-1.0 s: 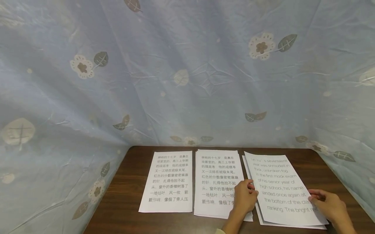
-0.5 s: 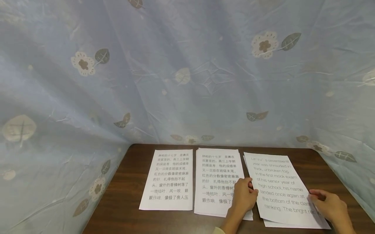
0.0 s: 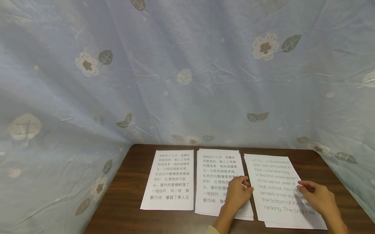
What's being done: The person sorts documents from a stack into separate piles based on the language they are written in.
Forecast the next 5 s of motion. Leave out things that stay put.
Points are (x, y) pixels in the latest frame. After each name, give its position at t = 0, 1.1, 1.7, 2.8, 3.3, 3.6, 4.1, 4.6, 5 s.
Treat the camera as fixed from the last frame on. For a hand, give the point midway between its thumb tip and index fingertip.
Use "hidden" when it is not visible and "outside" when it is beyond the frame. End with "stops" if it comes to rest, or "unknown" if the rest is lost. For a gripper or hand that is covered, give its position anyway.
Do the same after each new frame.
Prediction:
left hand: (249, 182) (219, 175) (206, 173) (199, 174) stops
right hand: (297, 183) (257, 176) (248, 176) (243, 178) stops

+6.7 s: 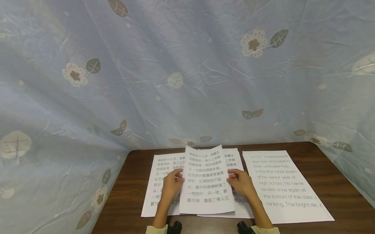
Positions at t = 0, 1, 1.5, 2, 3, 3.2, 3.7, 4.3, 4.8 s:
white sheet with Chinese text: (206, 179) (189, 181) (180, 181) (173, 182) stops
left hand: (182, 173) (166, 175) (158, 177) (150, 178) stops
right hand: (227, 175) (209, 175) (201, 176) (195, 178) (191, 178) stops

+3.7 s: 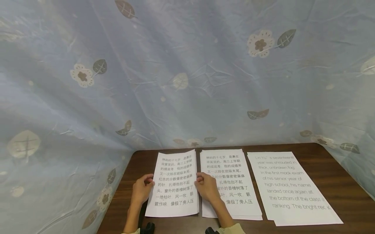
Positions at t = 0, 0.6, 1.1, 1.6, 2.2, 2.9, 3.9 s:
left hand: (152, 178) (152, 178) (153, 177) (162, 177) (174, 176) (186, 175) (200, 173)
right hand: (195, 178) (195, 179) (195, 179) (197, 178) (210, 178) (222, 177) (240, 177)

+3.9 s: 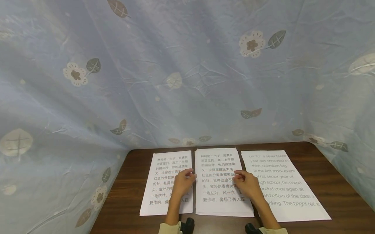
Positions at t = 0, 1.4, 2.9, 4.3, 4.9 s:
right hand: (234, 175) (242, 176) (242, 176) (239, 173) (236, 174)

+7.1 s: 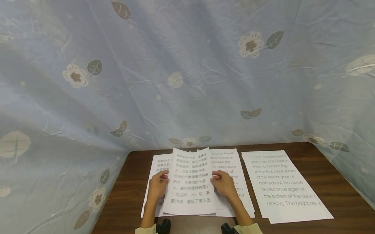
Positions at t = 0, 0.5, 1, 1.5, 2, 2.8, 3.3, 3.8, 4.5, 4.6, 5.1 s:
white sheet with Chinese text: (190, 181) (185, 180) (179, 180) (174, 181) (171, 181) stops
left hand: (168, 175) (162, 175) (156, 176) (151, 177) (148, 177) (147, 178) (147, 178) (146, 177) (149, 176) (150, 175) (154, 175)
right hand: (211, 176) (206, 175) (201, 176) (196, 176) (192, 177) (191, 177) (191, 177) (190, 179) (196, 179) (199, 179) (211, 177)

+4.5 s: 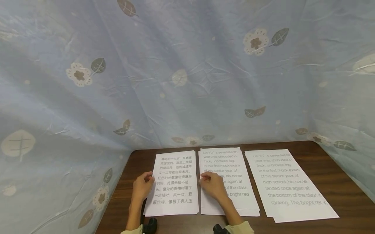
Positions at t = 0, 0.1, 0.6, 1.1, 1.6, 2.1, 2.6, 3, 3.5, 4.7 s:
left hand: (153, 175) (154, 175) (158, 174) (170, 172) (181, 171) (193, 171) (202, 172) stops
right hand: (200, 178) (203, 178) (215, 176) (225, 174) (234, 174) (240, 174) (246, 174) stops

